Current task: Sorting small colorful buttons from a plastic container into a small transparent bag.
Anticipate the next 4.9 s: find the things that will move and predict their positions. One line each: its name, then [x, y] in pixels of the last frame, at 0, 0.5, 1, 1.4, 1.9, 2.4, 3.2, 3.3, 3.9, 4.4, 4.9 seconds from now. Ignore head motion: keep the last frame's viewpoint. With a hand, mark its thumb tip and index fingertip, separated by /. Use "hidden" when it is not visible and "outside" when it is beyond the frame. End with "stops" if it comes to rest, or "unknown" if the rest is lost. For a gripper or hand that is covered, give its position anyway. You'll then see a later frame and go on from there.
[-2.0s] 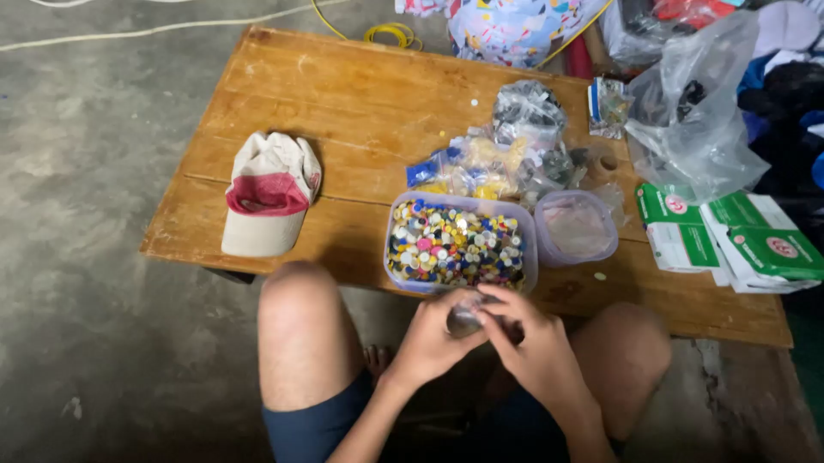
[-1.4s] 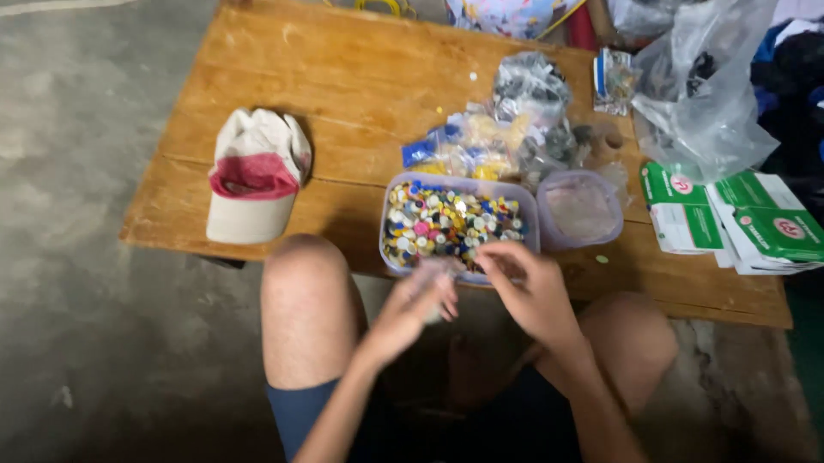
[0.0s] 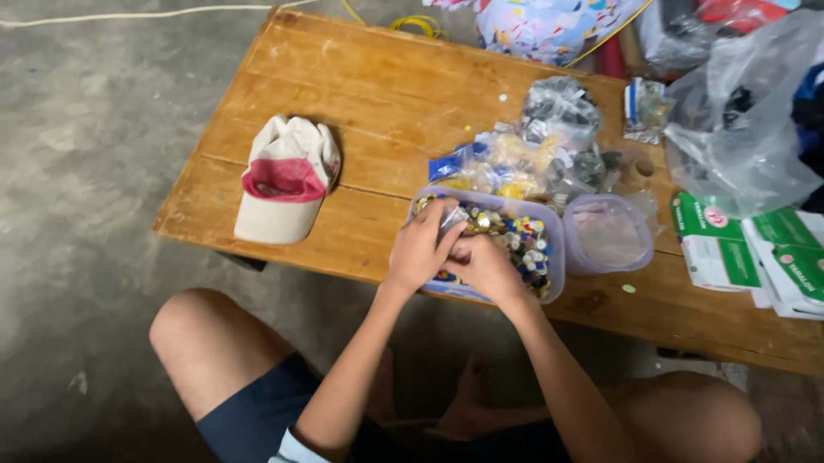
small transparent zip bag: [449, 221] [451, 229] [452, 230] [446, 218] [447, 216] [444, 213] [447, 220] [451, 225] [459, 238] stops
small white button: hidden hidden hidden hidden hidden hidden hidden [466, 244] [478, 237] [483, 225] hidden
left hand: [465, 225]/[457, 205] [463, 244]/[461, 211] [465, 240]/[458, 213] [459, 219]/[444, 208] [458, 217]/[441, 210] [455, 215]/[441, 204] [466, 222]/[450, 206] [469, 233]/[454, 209] [471, 256]/[468, 227] [471, 253]/[464, 223] [473, 249]/[460, 217]
right hand: [440, 266]/[444, 263] [486, 228]/[489, 212] [480, 232]/[470, 220] [493, 245]/[493, 239] [481, 262]/[486, 248] [460, 238]/[464, 230] [463, 250]/[464, 240] [463, 248]/[466, 241] [477, 238]/[475, 236] [488, 235]/[490, 213] [482, 230]/[473, 226]

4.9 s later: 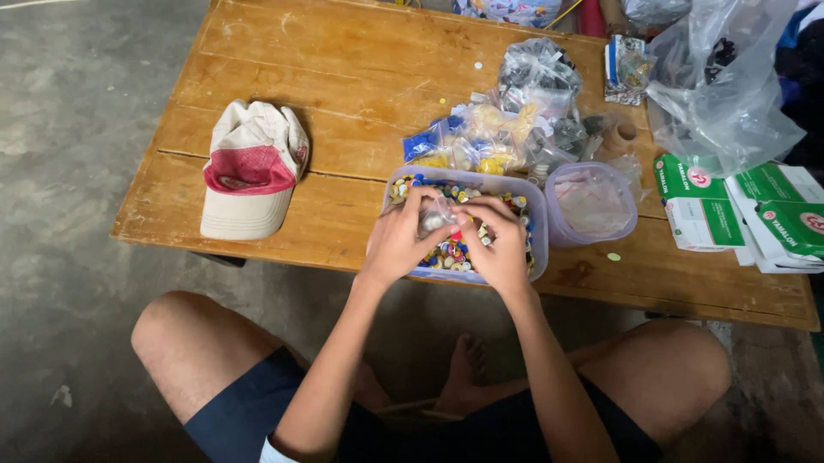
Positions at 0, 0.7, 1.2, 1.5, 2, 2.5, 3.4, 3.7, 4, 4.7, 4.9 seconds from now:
small transparent zip bag: [435, 216] [398, 193] [415, 197] [414, 183] [412, 184] [434, 204] [429, 214] [432, 212] [437, 212] [442, 219] [441, 220]
left hand: [455, 232]/[439, 199] [393, 177]/[410, 168] [392, 178]/[407, 183] [403, 172]/[417, 160] [410, 182]/[412, 172] [451, 207]/[449, 193] [447, 215]/[451, 194] [455, 214]/[451, 193] [456, 217]/[454, 205] [458, 227]/[447, 217] [455, 217]/[451, 221]
right hand: [462, 212]/[453, 208] [478, 210]/[472, 202] [475, 223]/[488, 208] [475, 223]/[473, 212] [431, 198]/[431, 195] [465, 209]/[462, 201] [456, 221]/[454, 209] [471, 210]/[467, 199] [479, 212]/[475, 199] [464, 213]/[460, 205] [461, 217]/[455, 209]

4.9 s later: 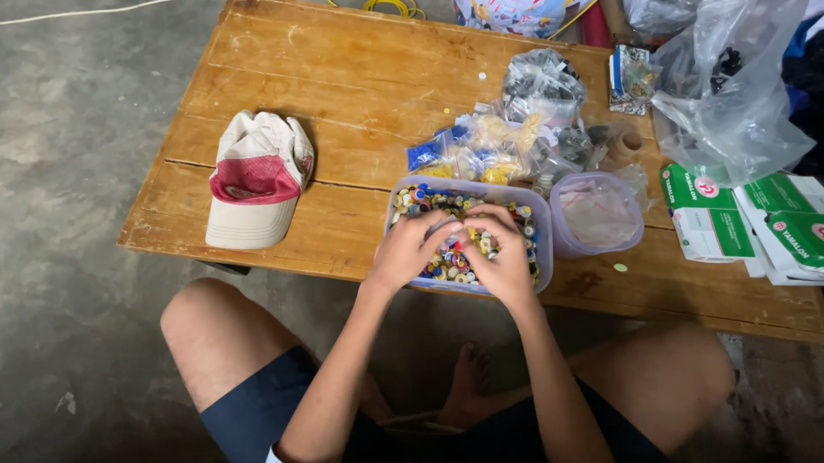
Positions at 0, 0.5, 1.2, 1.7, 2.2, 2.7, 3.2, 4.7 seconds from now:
small transparent zip bag: [444, 231] [461, 217] [438, 213] [425, 221] [430, 224] [434, 236] [436, 235] [446, 222]
small white button: hidden hidden hidden [474, 258] [452, 269] [439, 232] [439, 236] hidden
left hand: [458, 228]/[454, 232] [452, 247]/[453, 193] [452, 225]/[441, 199] [451, 216]/[446, 222] [458, 231]/[439, 231] [468, 259]/[443, 235] [462, 256]/[445, 236] [461, 242]/[455, 204]
right hand: [464, 228]/[458, 220] [480, 222]/[479, 215] [476, 266]/[481, 257] [468, 267]/[474, 252] [452, 273]/[449, 264] [448, 233]/[446, 222] [455, 244]/[442, 227] [474, 228]/[471, 199]

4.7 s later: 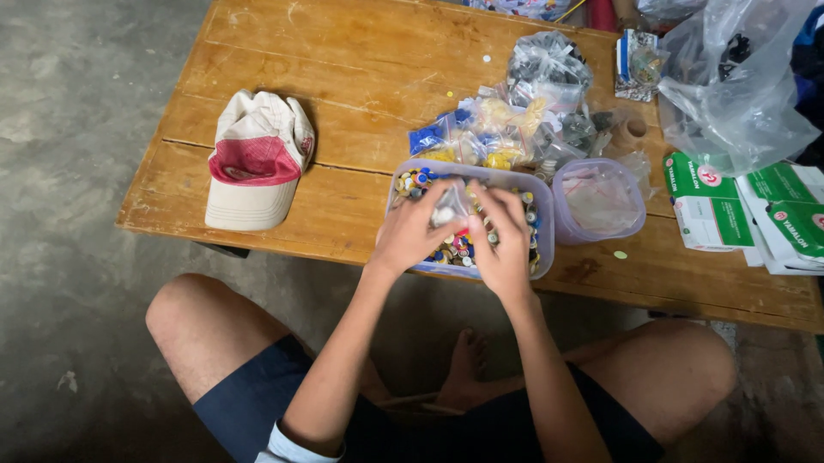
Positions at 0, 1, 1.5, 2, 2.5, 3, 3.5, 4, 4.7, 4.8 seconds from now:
small transparent zip bag: [449, 206] [418, 190] [411, 185] [407, 182] [405, 182] [443, 212] [446, 212] [407, 186] [389, 182] [384, 181]
small white button: hidden hidden hidden hidden [434, 206] [468, 201] hidden hidden hidden hidden
left hand: [464, 226]/[459, 188] [426, 181]/[433, 205] [406, 177]/[428, 172] [401, 176]/[422, 167] [396, 180]/[419, 161] [464, 236]/[459, 202] [469, 234]/[456, 199] [398, 179]/[421, 167] [369, 175]/[403, 164] [365, 176]/[403, 164]
right hand: [478, 212]/[476, 182] [426, 239]/[421, 232] [429, 220]/[425, 214] [418, 226]/[417, 222] [435, 206]/[435, 202] [476, 208]/[477, 200] [478, 212]/[480, 192] [474, 209]/[468, 190] [433, 196]/[429, 188] [442, 195]/[439, 187]

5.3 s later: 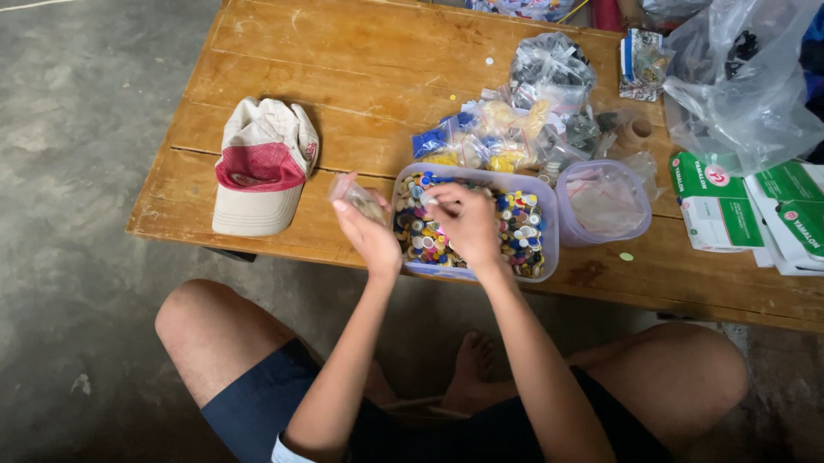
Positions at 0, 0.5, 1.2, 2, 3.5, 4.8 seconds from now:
small transparent zip bag: [358, 199] [367, 190] [367, 197] [419, 197] [435, 215] [429, 213]
small cream button: hidden hidden hidden [451, 196] [457, 208] [468, 208]
left hand: [333, 202]/[356, 172] [354, 181]/[371, 170] [378, 178]/[372, 194] [429, 198]/[426, 189] [440, 221]/[451, 202] [446, 218]/[447, 201]
right hand: [427, 208]/[425, 191] [412, 203]/[405, 197] [422, 197]/[411, 182] [448, 199]/[448, 190] [461, 218]/[458, 196] [470, 217]/[477, 194]

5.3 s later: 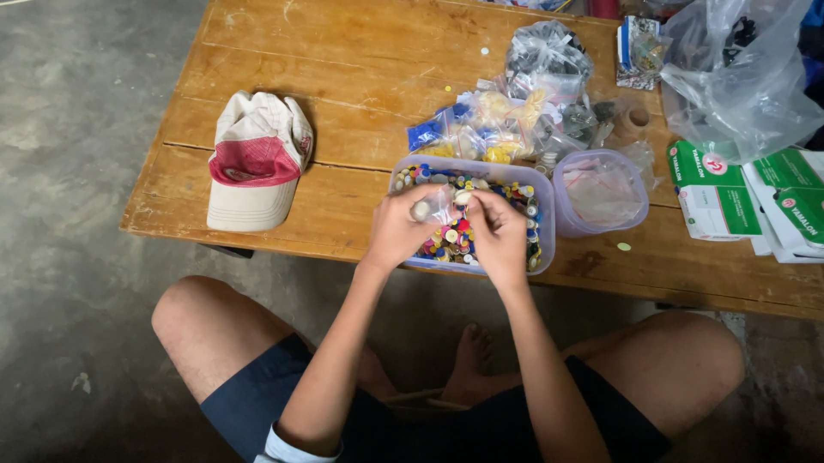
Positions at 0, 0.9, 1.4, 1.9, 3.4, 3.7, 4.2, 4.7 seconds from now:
small transparent zip bag: [433, 207] [443, 216] [446, 224] [423, 198] [423, 180] [416, 180] [433, 187] [431, 182]
small cream button: [462, 197] [457, 212] [456, 216] hidden hidden hidden hidden hidden
left hand: [447, 218]/[447, 190] [452, 232]/[454, 206] [457, 238]/[455, 209] [444, 196]/[436, 202] [440, 182]/[431, 176] [434, 175]/[426, 165] [424, 173]/[447, 160] [424, 168]/[444, 161]
right hand: [473, 202]/[464, 193] [466, 217]/[460, 200] [476, 220]/[464, 203] [465, 206]/[474, 182] [463, 204]/[442, 197] [450, 214]/[443, 204] [471, 196]/[467, 192] [457, 212]/[450, 195]

